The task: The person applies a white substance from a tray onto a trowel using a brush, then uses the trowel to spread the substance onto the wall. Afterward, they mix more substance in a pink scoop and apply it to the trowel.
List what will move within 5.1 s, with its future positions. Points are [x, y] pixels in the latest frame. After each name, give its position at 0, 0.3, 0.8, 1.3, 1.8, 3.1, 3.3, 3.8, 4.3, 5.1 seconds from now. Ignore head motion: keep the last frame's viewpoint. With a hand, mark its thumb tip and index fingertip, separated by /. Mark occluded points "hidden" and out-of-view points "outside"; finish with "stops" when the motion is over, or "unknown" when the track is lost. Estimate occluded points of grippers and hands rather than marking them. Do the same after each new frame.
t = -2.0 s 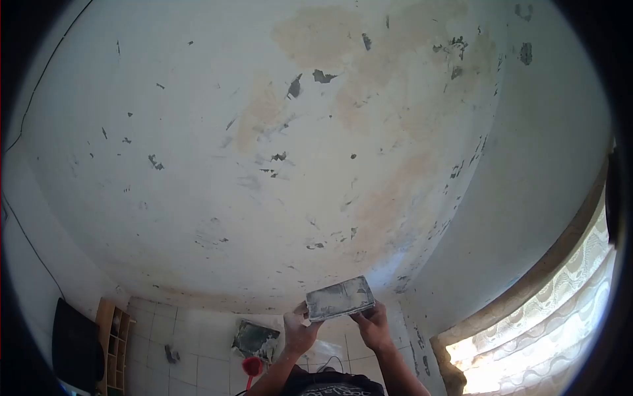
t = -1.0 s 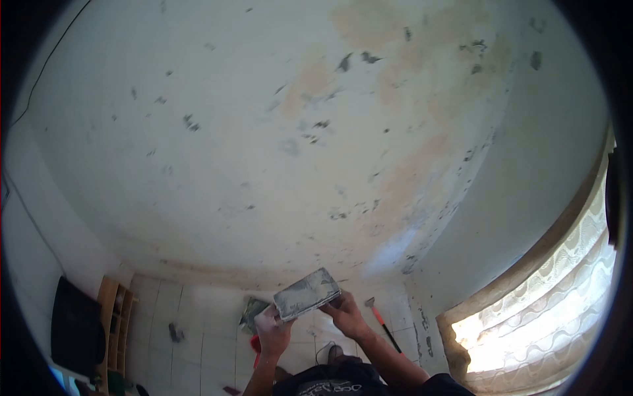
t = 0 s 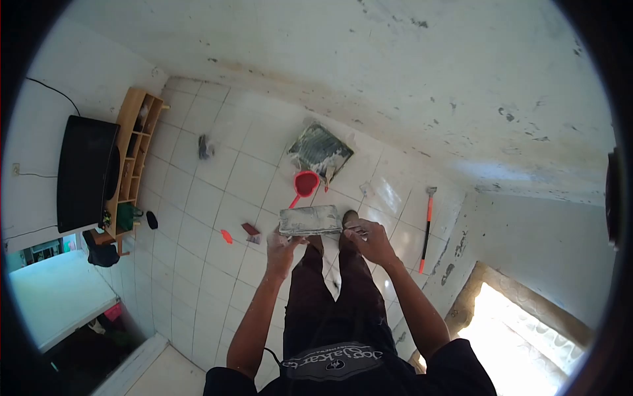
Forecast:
gray rectangular plastering trowel: [311, 221] [298, 204] [288, 163] [302, 145] [312, 143] [303, 145] [302, 145] [301, 144] [308, 143] [306, 145]
paintbrush with red-tipped handle: [328, 177] [328, 177] [328, 177] [325, 177] [333, 160] [327, 170] [325, 165] [325, 169] [329, 169] [330, 174]
left hand: [303, 231]/[301, 223] [295, 212]/[295, 208] [285, 166]/[282, 162] [299, 148]/[299, 144] [308, 145]/[309, 141] [299, 149]/[300, 144] [298, 148]/[298, 144] [297, 147]/[296, 144] [304, 146]/[303, 142] [302, 148]/[302, 144]
right hand: [349, 233]/[350, 227] [358, 217]/[361, 215] [339, 190]/[341, 187] [327, 184]/[327, 182] [337, 156]/[342, 155] [328, 165]/[332, 166] [324, 161]/[328, 161] [321, 169]/[322, 163] [326, 169]/[331, 166] [328, 167]/[330, 171]

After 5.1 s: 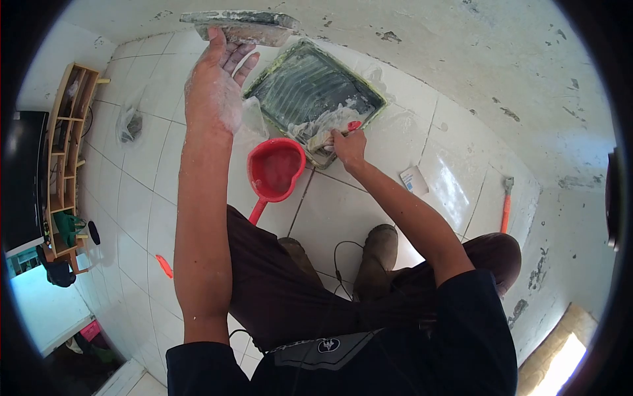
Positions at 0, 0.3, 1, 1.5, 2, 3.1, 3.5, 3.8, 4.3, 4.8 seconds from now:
gray rectangular plastering trowel: [239, 26] [240, 23] [254, 35] [254, 38] [251, 39] [193, 34] [167, 26] [162, 26] [185, 25] [167, 32]
paintbrush with red-tipped handle: [335, 138] [335, 121] [331, 133] [338, 140] [346, 125] [241, 80] [325, 25] [344, 85] [329, 143] [338, 158]
left hand: [217, 27]/[233, 32] [220, 28]/[230, 28] [237, 42]/[245, 32] [231, 36]/[243, 33] [222, 34]/[242, 37] [186, 42]/[187, 54] [151, 42]/[155, 42] [145, 41]/[146, 32] [174, 33]/[172, 22] [179, 26]/[179, 17]
right hand: [329, 130]/[334, 140] [334, 118]/[343, 123] [324, 135]/[339, 129] [333, 136]/[341, 141] [350, 117]/[350, 119] [271, 111]/[239, 70] [308, 36]/[320, 24] [338, 82]/[356, 84] [321, 143]/[332, 141] [334, 148]/[333, 151]

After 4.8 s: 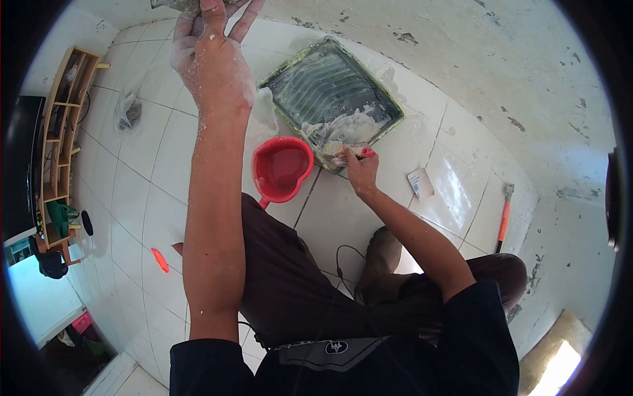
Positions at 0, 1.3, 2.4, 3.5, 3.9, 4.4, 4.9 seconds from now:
gray rectangular plastering trowel: [193, 4] outside outside [195, 0] [176, 7] [171, 13] [171, 7]
paintbrush with red-tipped handle: [349, 156] [313, 47] [340, 140] [347, 146] [336, 151] [347, 145] [350, 156]
left hand: outside [230, 8]/[217, 18] [199, 3]/outside [217, 0]/outside outside [210, 3]/outside outside
right hand: [347, 146]/[345, 149] [327, 101]/[308, 38] [335, 139]/[346, 136] [342, 141]/[354, 145] [334, 148]/[344, 151] [344, 141]/[356, 141] [350, 148]/[352, 153]

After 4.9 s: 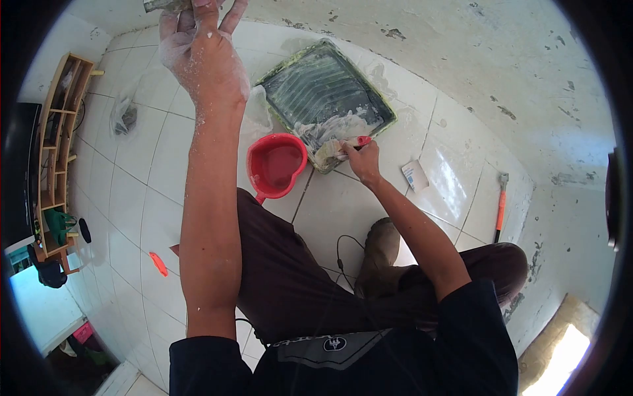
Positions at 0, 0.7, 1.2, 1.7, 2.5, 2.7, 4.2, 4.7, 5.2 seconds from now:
gray rectangular plastering trowel: [173, 4] outside outside outside outside outside [89, 51] [98, 44] [145, 5]
paintbrush with red-tipped handle: [343, 149] [339, 133] outside [277, 21] outside outside [268, 163] [271, 160] [258, 156]
left hand: outside outside outside [200, 12]/[189, 26] [148, 13]/[140, 18] [152, 13]/[145, 15] [72, 78]/[76, 61] [84, 70]/[85, 55] [136, 38]/[116, 31]
right hand: [343, 142]/[345, 146] [345, 128]/[342, 132] [456, 6]/outside [322, 86]/[294, 35] [416, 16]/outside outside [274, 165]/[275, 161] [271, 160]/[278, 156] [289, 130]/[292, 115]

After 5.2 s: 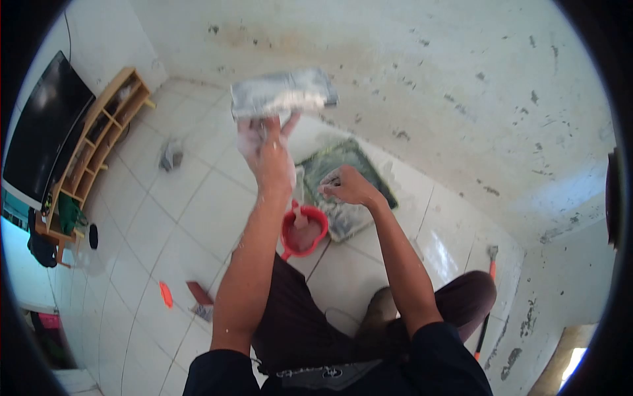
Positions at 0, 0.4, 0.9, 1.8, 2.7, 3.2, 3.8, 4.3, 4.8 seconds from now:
gray rectangular plastering trowel: [283, 95] [364, 69] hidden hidden hidden hidden hidden hidden hidden
left hand: [277, 113]/[258, 98] [361, 86]/[336, 73] unknown
right hand: [325, 200]/[327, 190] [384, 94]/[378, 80] unknown

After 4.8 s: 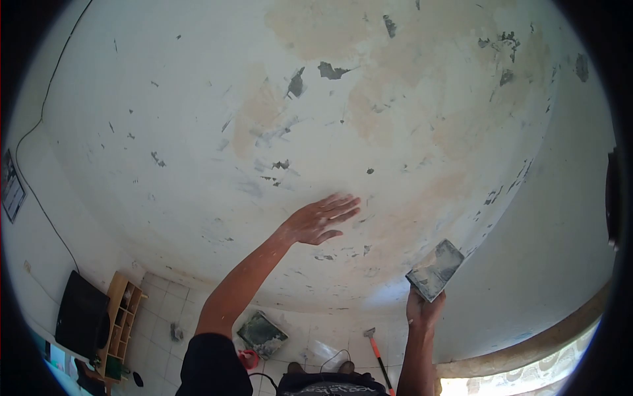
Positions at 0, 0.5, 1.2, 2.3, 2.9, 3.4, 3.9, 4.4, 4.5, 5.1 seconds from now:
gray rectangular plastering trowel: [435, 270] [371, 258] [337, 156] [342, 157] [332, 175] [325, 183] [291, 194] [287, 190] [315, 202] [301, 179]
left hand: [343, 236]/[361, 213] [180, 98]/[176, 85] [204, 98]/[210, 82] [206, 101]/[210, 83] [207, 100]/[208, 83] [206, 100]/[207, 83] [206, 101]/[205, 83] [204, 101]/[203, 83] [204, 101]/[202, 83] [201, 103]/[197, 81]
right hand: [441, 278]/[436, 264] [377, 264]/[373, 248] [347, 154]/[345, 148] [343, 155]/[350, 154] [333, 174]/[343, 172] [330, 182]/[336, 179] [295, 194]/[300, 190] [290, 193]/[299, 190] [320, 203]/[323, 198] [304, 180]/[308, 176]

